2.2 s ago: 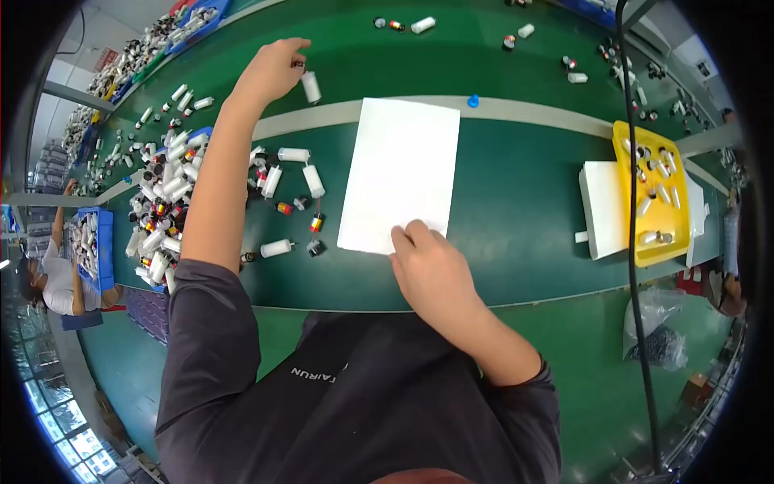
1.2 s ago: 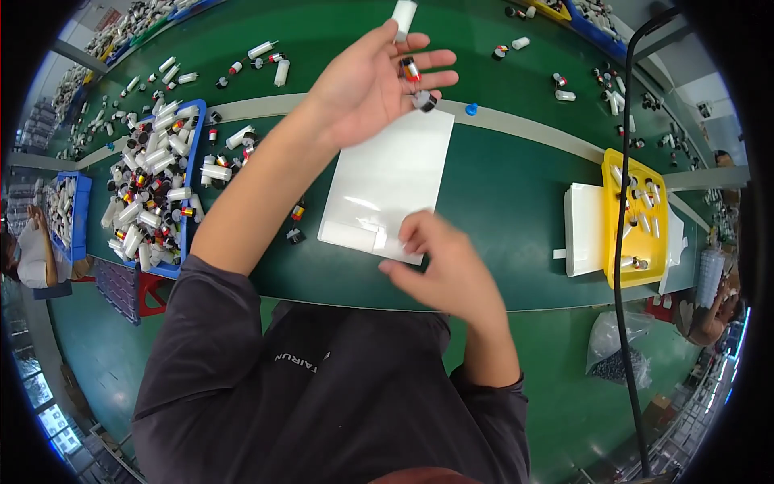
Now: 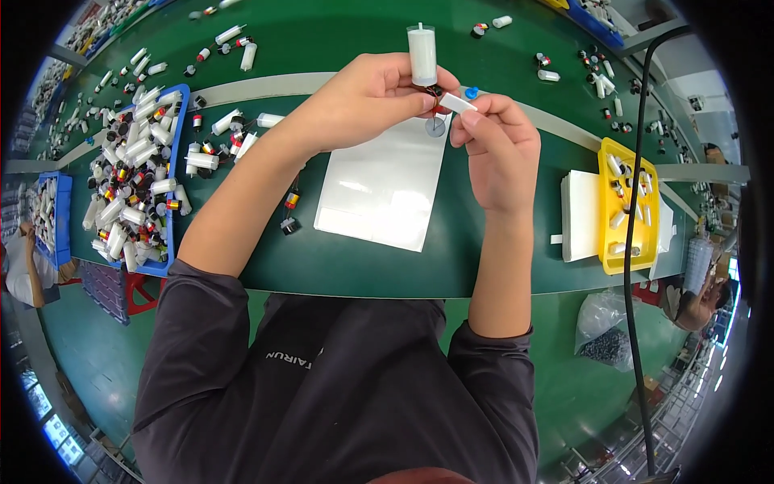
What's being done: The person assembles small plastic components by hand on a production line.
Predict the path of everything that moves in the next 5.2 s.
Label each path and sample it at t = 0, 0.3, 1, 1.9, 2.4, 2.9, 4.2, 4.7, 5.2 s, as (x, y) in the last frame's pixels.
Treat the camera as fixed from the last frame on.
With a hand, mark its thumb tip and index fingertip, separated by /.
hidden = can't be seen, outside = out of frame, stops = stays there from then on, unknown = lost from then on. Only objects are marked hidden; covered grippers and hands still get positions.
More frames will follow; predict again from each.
white label sheet: (383, 181) (383, 181) (383, 181) (371, 155) (373, 160) (370, 172) stops
white tube with wired caps: (422, 56) (435, 67) (417, 85) (287, 2) stops
white tube with wired caps: (501, 22) (501, 22) hidden (462, 5) outside (395, 13) (416, 56) (403, 95) (396, 126)
left hand: (431, 98)/(452, 84) (436, 111)/(454, 98) (439, 128)/(461, 106) (444, 4)/outside outside/(479, 12) (373, 27)/(413, 34) (423, 100)/(443, 74) (434, 111)/(450, 80) (435, 132)/(458, 93)
right hand: (474, 114)/(475, 107) (461, 115)/(455, 119) (457, 115)/(446, 104) (360, 238)/(366, 235) (368, 259)/(385, 241) (411, 129)/(457, 108) (452, 108)/(449, 100) (448, 104)/(452, 99) (450, 110)/(436, 98)

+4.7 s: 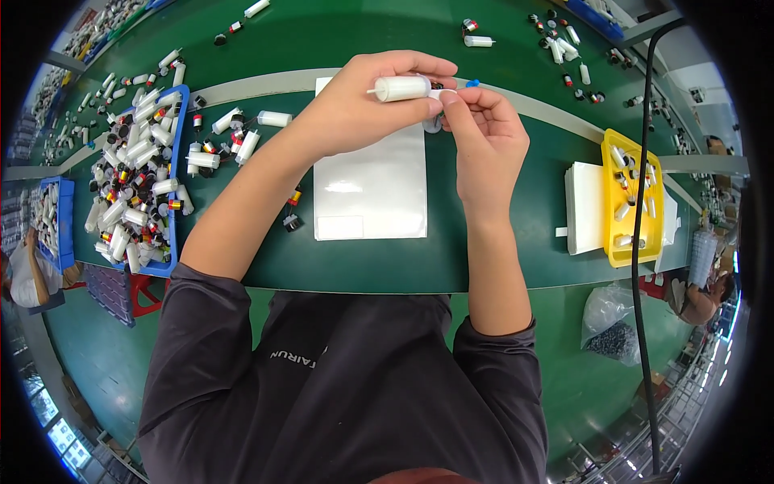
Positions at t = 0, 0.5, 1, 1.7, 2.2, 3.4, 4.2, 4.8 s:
white tube with wired caps: (403, 88) (420, 126) (340, 24) (214, 45) stops
white tube with wired caps: (479, 41) (479, 41) (479, 41) (453, 0) (383, 53) (399, 43) (416, 63) (414, 64)
left hand: (435, 103)/(450, 73) (436, 124)/(458, 85) (288, 17)/outside outside/(452, 17) (376, 39)/(404, 58) (427, 91)/(439, 68) (429, 111)/(447, 96) (447, 105)/(464, 86)
right hand: (448, 96)/(452, 91) (451, 102)/(436, 91) (372, 246)/(368, 235) (361, 244)/(366, 230) (363, 253)/(365, 244) (453, 114)/(468, 105) (444, 104)/(440, 109) (469, 92)/(436, 75)

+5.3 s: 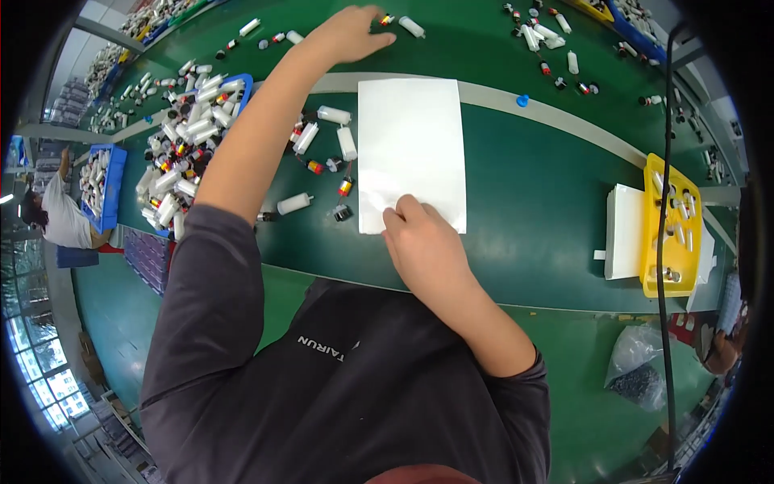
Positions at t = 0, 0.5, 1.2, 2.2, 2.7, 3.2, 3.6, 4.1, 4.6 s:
white tube with wired caps: (410, 27) (308, 12) stops
white tube with wired caps: (347, 143) (360, 125) (420, 32) (450, 51) (440, 52) (441, 57) (451, 74) (447, 84) (352, 39)
left hand: (384, 35)/(371, 22) (364, 144)/(345, 150) (433, 43)/(462, 41) (472, 108)/(485, 86) (471, 103)/(479, 81) (464, 107)/(486, 90) (469, 121)/(491, 106) (471, 123)/(493, 101) (327, 37)/(335, 14)
right hand: (403, 241)/(398, 223) (397, 239)/(399, 224) (443, 206)/(462, 184) (510, 118)/(521, 106) (475, 119)/(506, 101) (506, 118)/(510, 112) (485, 114)/(481, 119) (491, 106)/(495, 107) (395, 226)/(391, 214)

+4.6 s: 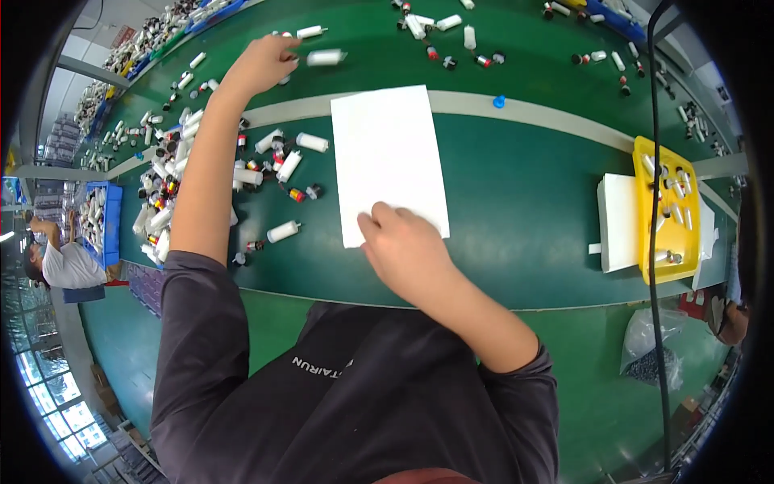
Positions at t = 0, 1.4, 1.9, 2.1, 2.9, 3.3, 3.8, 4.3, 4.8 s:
white tube with wired caps: (323, 58) (259, 81) stops
white tube with wired caps: hidden (408, 67) (421, 69) (403, 75) (422, 116) (414, 112) (345, 6) hidden hidden
white tube with wired caps: hidden hidden hidden hidden hidden hidden (344, 23) (351, 25) (332, 3)
left hand: (300, 59)/(306, 34) (387, 45)/(430, 45) (450, 118)/(468, 95) (443, 104)/(459, 87) (450, 129)/(469, 111) (453, 124)/(470, 103) (318, 37)/(317, 19) (348, 25)/(349, 19) outside
right hand: (383, 244)/(377, 233) (434, 134)/(475, 114) (470, 122)/(495, 103) (483, 121)/(502, 106) (468, 117)/(469, 118) (468, 120)/(484, 105) (404, 197)/(404, 180) (368, 240)/(360, 220) (359, 249)/(353, 233)

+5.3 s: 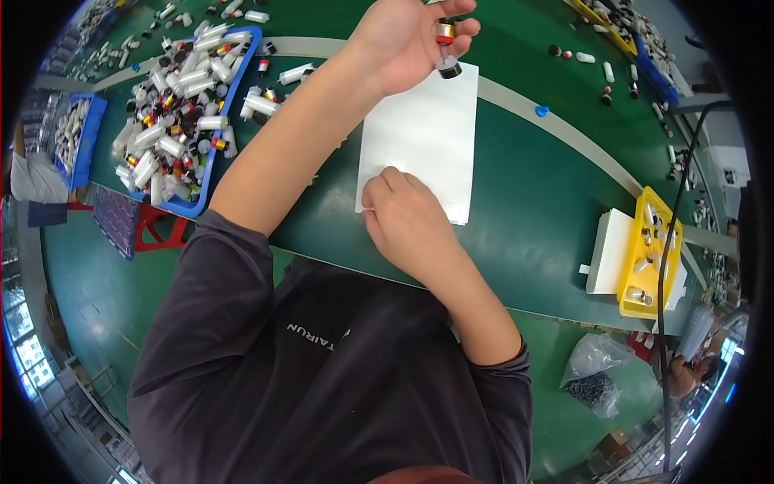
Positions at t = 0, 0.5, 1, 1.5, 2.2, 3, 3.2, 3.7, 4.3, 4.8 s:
white label sheet: (418, 142) (417, 141) (420, 143) (420, 143) (420, 143) (420, 143) (420, 143) (422, 170) (481, 178) (437, 188)
white tube with wired caps: (445, 24) outside (504, 34) (480, 40) (476, 89) (489, 100) (504, 103) hidden hidden hidden
white tube with wired caps: outside outside outside outside outside outside outside outside outside (353, 8)
white tube with wired caps: (471, 12) (471, 12) (471, 12) (471, 12) (471, 12) (471, 12) (471, 12) (471, 12) outside (345, 37)
left hand: outside outside (505, 53)/(534, 57) (512, 88)/(528, 67) (506, 108)/(528, 92) (520, 123)/(545, 95) (513, 69)/(530, 43) outside outside outside
right hand: (375, 215)/(374, 201) (373, 225)/(391, 202) (496, 119)/(546, 105) (533, 123)/(554, 114) (530, 111)/(519, 108) (537, 116)/(535, 108) (539, 119)/(538, 108) (395, 284)/(401, 231) (500, 256)/(508, 233) (485, 224)/(485, 209)

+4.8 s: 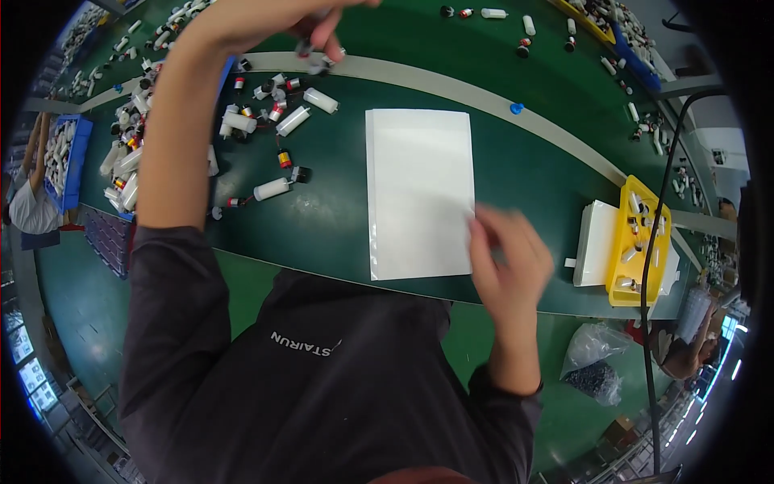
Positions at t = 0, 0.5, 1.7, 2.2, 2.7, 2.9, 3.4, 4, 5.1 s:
white tube with wired caps: (314, 30) outside (434, 16) (477, 30) (468, 25) (481, 36) (465, 64) outside outside
white tube with wired caps: (322, 51) hidden hidden (346, 57) (346, 57) (346, 57) (346, 57) (346, 57) outside
left hand: outside/(378, 2) outside (445, 49)/(449, 54) (474, 75)/(490, 62) (470, 73)/(488, 51) (474, 82)/(494, 61) (479, 93)/(495, 64) outside outside/(433, 3)
right hand: (468, 227)/(468, 213) (412, 130)/(406, 113) (453, 99)/(496, 74) (471, 103)/(514, 75) (498, 96)/(501, 88) (499, 90)/(496, 86) (490, 92)/(495, 88) (434, 122)/(429, 113) (444, 116)/(464, 103)

